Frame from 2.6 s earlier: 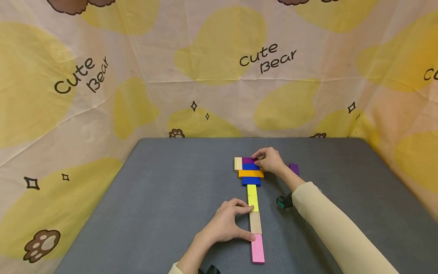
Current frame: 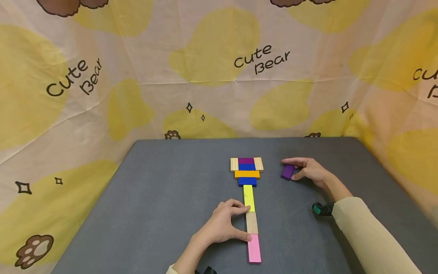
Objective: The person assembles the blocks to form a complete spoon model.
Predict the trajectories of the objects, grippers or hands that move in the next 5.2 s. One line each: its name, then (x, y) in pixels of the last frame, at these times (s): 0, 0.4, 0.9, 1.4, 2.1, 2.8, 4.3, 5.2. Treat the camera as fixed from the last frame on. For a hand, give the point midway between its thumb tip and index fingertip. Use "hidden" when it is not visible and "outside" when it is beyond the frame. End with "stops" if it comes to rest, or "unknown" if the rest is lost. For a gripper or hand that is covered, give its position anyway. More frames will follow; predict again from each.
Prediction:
dark purple rectangular block: (287, 172) (287, 173) (286, 173) (285, 172) (268, 153) (251, 150) (246, 154) (245, 154)
right hand: (284, 170) (283, 171) (284, 173) (283, 172) (267, 154) (250, 151) (251, 152) (271, 178)

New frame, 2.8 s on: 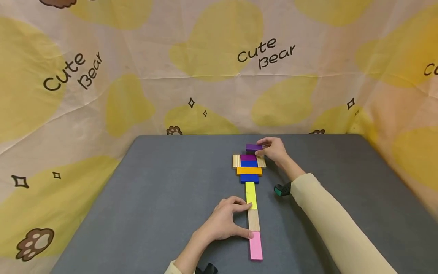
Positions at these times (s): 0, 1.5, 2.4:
right hand: (253, 148) (254, 150) (275, 176)

